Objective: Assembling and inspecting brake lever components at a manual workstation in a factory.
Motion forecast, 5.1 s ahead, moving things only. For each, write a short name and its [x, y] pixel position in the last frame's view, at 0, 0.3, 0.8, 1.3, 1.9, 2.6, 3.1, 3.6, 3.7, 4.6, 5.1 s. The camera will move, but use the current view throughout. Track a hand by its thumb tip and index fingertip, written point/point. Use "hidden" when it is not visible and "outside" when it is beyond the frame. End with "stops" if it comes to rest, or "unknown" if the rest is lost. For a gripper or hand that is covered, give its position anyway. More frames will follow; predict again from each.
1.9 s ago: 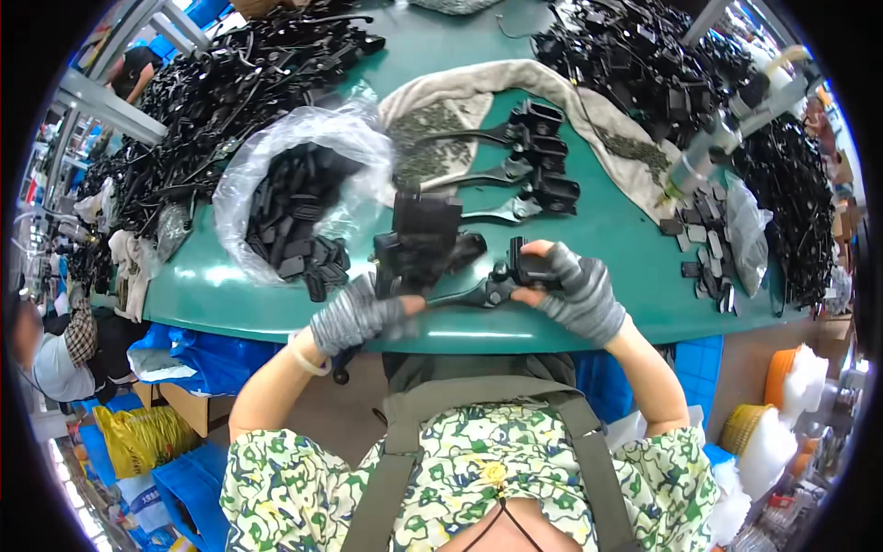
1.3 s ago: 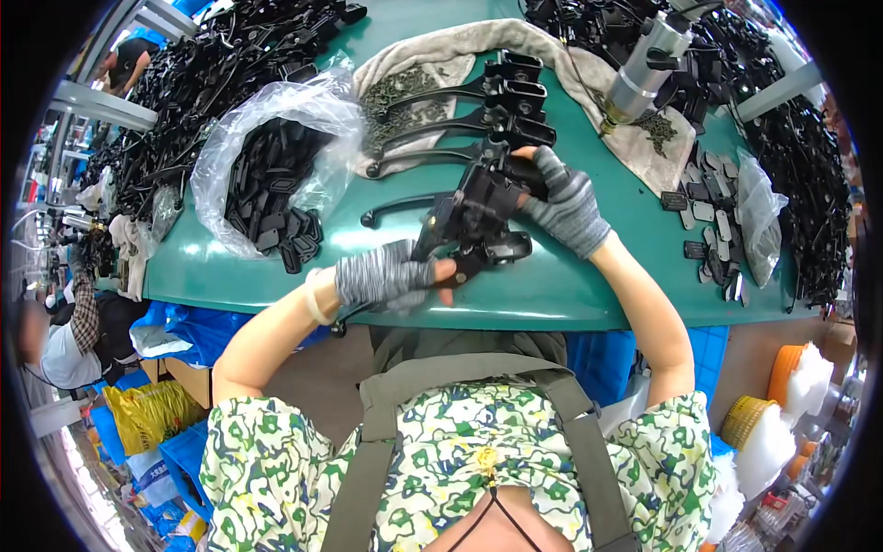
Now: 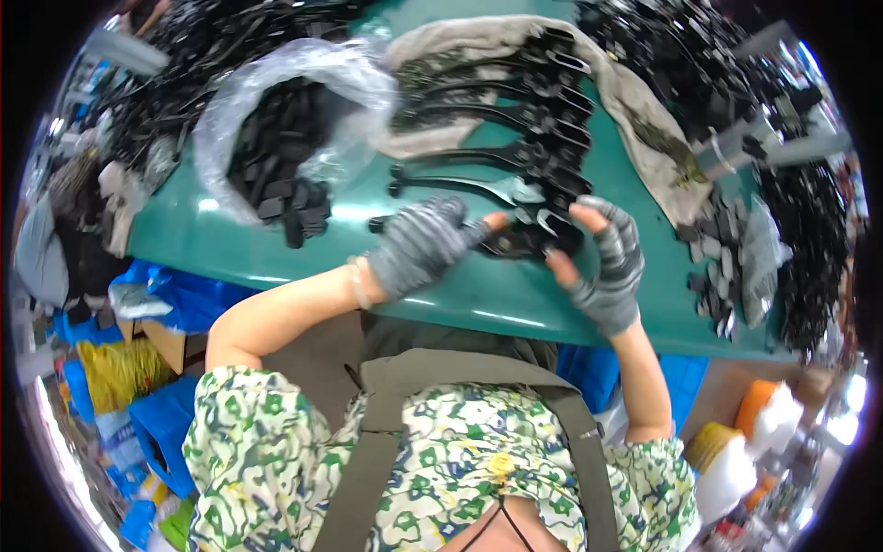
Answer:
black brake lever assembly: [513, 221] [527, 206] [518, 221] stops
black brake lever assembly: [506, 246] [515, 249] [525, 250] [520, 244] [503, 284] [494, 276] stops
black rubber gasket: hidden hidden hidden hidden hidden hidden hidden [310, 230] [298, 244] [259, 237] [564, 26]
black reservoir cover: hidden hidden hidden hidden hidden hidden hidden hidden [705, 311] [639, 298] [634, 298]
left hand: [470, 233]/[505, 213] [486, 227]/[503, 179] [210, 102]/[215, 88] [176, 154]/[181, 157] [491, 272]/[465, 276] [315, 245]/[294, 240] [335, 231]/[315, 223] [316, 240]/[303, 239] [316, 245]/[302, 245] [280, 233]/[267, 235] [565, 37]/[558, 27]
right hand: [567, 247]/[584, 213] [559, 261]/[569, 243] [549, 253]/[567, 236] [552, 242]/[565, 226] [548, 306]/[560, 283] [662, 288]/[687, 261] [698, 295]/[722, 291] [696, 303]/[720, 294] [683, 310]/[711, 301] [635, 317]/[657, 284] [645, 305]/[638, 283]

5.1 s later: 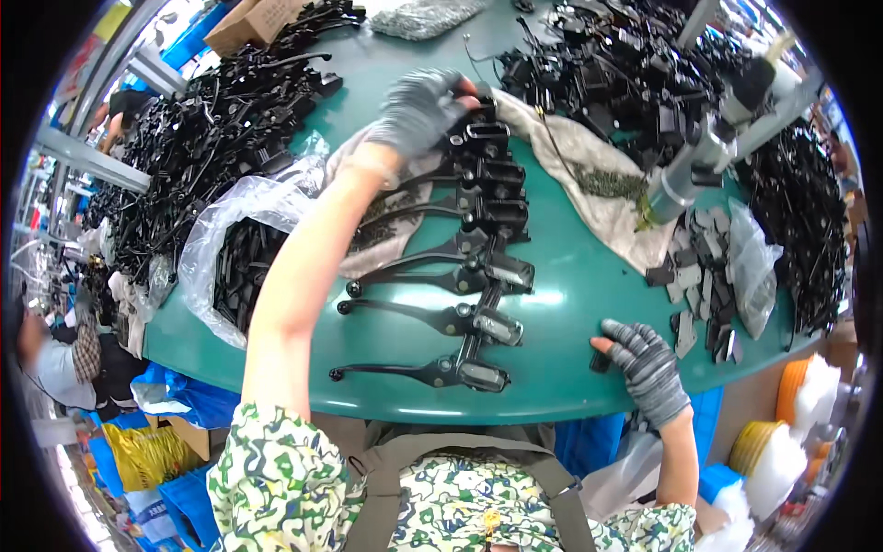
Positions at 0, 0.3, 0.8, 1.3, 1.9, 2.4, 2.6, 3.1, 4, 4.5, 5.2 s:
black reservoir cover: [602, 357] [628, 349] [512, 111] [471, 97] [487, 117] hidden hidden hidden hidden [478, 108] hidden
black rubber gasket: hidden hidden hidden hidden hidden hidden hidden [249, 299] [273, 297] [282, 293] [495, 141]
black reservoir cover: hidden hidden hidden hidden hidden hidden hidden [615, 310] [603, 323] [617, 333] [666, 159]
left hand: [471, 109]/[464, 100] [503, 113]/[497, 107] [501, 122]/[493, 103] [483, 123]/[483, 98] [491, 120]/[489, 111] [477, 112]/[471, 106] [363, 221]/[356, 215] [255, 301]/[257, 297] [271, 303]/[270, 286] [284, 297]/[282, 276] [494, 149]/[497, 146]
right hand: [616, 360]/[602, 343] [633, 339]/[634, 318] [544, 110]/[533, 92] [497, 108]/[491, 97] [512, 127]/[502, 113] [661, 290]/[671, 273] [663, 282]/[674, 272] [626, 313]/[628, 300] [601, 351]/[618, 305] [614, 347]/[618, 321] [652, 173]/[653, 153]

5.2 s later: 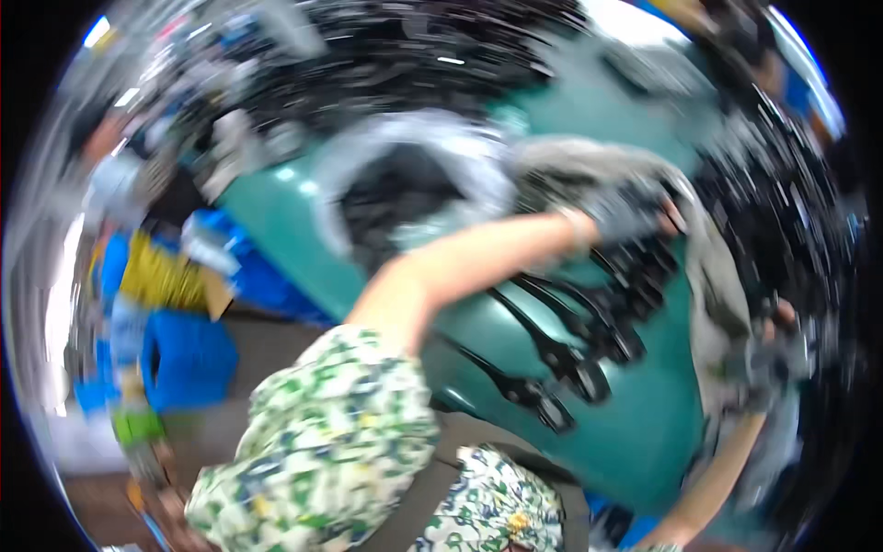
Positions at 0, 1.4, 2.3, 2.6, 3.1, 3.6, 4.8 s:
black rubber gasket: hidden [391, 268] [359, 231] [351, 216] [670, 256] hidden hidden
black reservoir cover: hidden hidden [640, 428] [635, 424] [654, 361] [653, 238] hidden
left hand: [658, 221]/[660, 219] [405, 277]/[404, 255] [371, 238]/[366, 228] [367, 225]/[362, 215] [657, 258]/[663, 246] [650, 262]/[665, 238] [399, 284]/[419, 274]
right hand: [756, 316]/[766, 300] [707, 412]/[719, 432] [626, 453]/[664, 421] [629, 437]/[657, 414] [645, 376]/[666, 359] [662, 259]/[672, 236] [636, 441]/[658, 417]

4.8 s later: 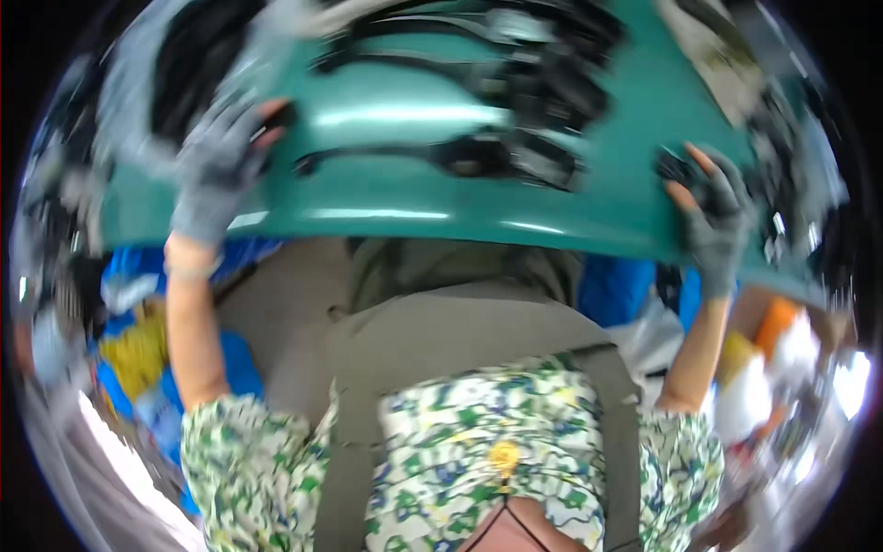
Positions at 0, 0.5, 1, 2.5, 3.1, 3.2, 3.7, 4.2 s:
black rubber gasket: [276, 119] [269, 101] outside hidden hidden hidden hidden hidden
black reservoir cover: [675, 168] [684, 170] [687, 198] hidden outside outside outside hidden
black rubber gasket: hidden hidden hidden hidden [190, 148] [185, 145] outside [585, 12]
black reservoir cover: hidden hidden hidden hidden [750, 161] [751, 159] [709, 174] [688, 165]
left hand: [262, 132]/[274, 103] [256, 126]/[263, 107] outside [281, 58]/[281, 24] [200, 165]/[190, 136] [213, 152]/[197, 124] [551, 9]/outside [556, 26]/[571, 6]
right hand: [677, 186]/[692, 149] [675, 197]/[694, 155] [686, 210]/[687, 172] [766, 176]/[775, 166] [742, 165]/[755, 147] [747, 174]/[760, 157] [694, 176]/[717, 151] [671, 181]/[697, 158]

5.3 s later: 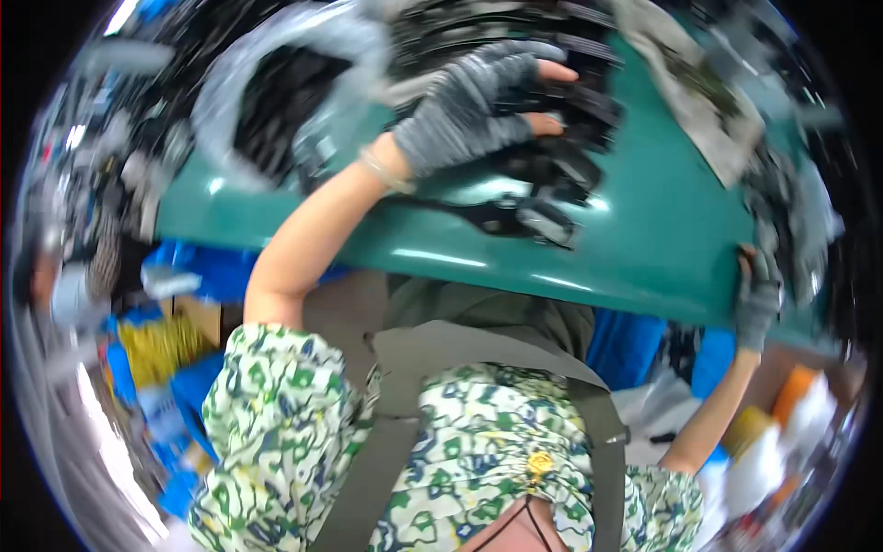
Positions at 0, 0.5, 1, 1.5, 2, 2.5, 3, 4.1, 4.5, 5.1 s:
black rubber gasket: hidden [311, 157] [310, 133] [581, 175] hidden hidden hidden hidden hidden hidden
black reservoir cover: [745, 265] [698, 213] [692, 211] [683, 223] [583, 172] [584, 162] stops
black rubber gasket: hidden hidden hidden hidden hidden hidden [289, 195] [281, 202] [552, 224] [566, 217]
black reservoir cover: hidden hidden hidden hidden hidden [752, 169] [774, 187] [686, 243] [667, 242] [596, 228]
left hand: [541, 119]/[551, 90] [301, 163]/[321, 142] [311, 145]/[319, 121] [555, 170]/[584, 146] [544, 173]/[570, 136] [543, 171]/[566, 148] [311, 200]/[308, 174] [285, 214]/[283, 198] [517, 228]/[557, 213] [537, 244]/[562, 219]
right hand: [746, 261]/[746, 241] [693, 235]/[710, 199] [687, 235]/[705, 203] [672, 236]/[690, 217] [574, 183]/[596, 167] [758, 179]/[755, 156] [768, 190]/[775, 173] [685, 262]/[697, 238] [656, 259]/[679, 238] [592, 251]/[610, 227]

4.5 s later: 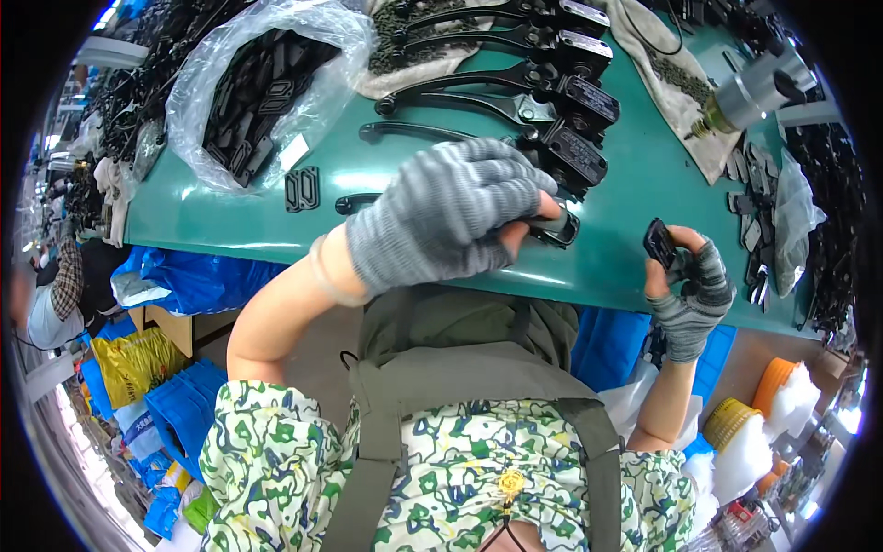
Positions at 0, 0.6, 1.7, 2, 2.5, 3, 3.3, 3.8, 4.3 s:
black reservoir cover: [660, 244] [592, 227] [552, 222] stops
silver pneumatic screwdriver: [756, 91] [756, 91] [756, 91] [756, 91] [711, 29] [783, 148] [789, 162] [738, 53] [726, 65]
left hand: [509, 224]/[554, 209] [528, 243]/[555, 217] [511, 251]/[529, 207] [395, 41]/[398, 25] [396, 14]/[407, 9] [406, 10]/[409, 6] [400, 14]/[401, 10] outside outside
right hand: [647, 261]/[671, 240] [585, 251]/[605, 227] [687, 174]/[691, 162] [673, 100]/[679, 89] [682, 96]/[690, 91] [678, 93]/[681, 82] [684, 89]/[689, 87] outside outside

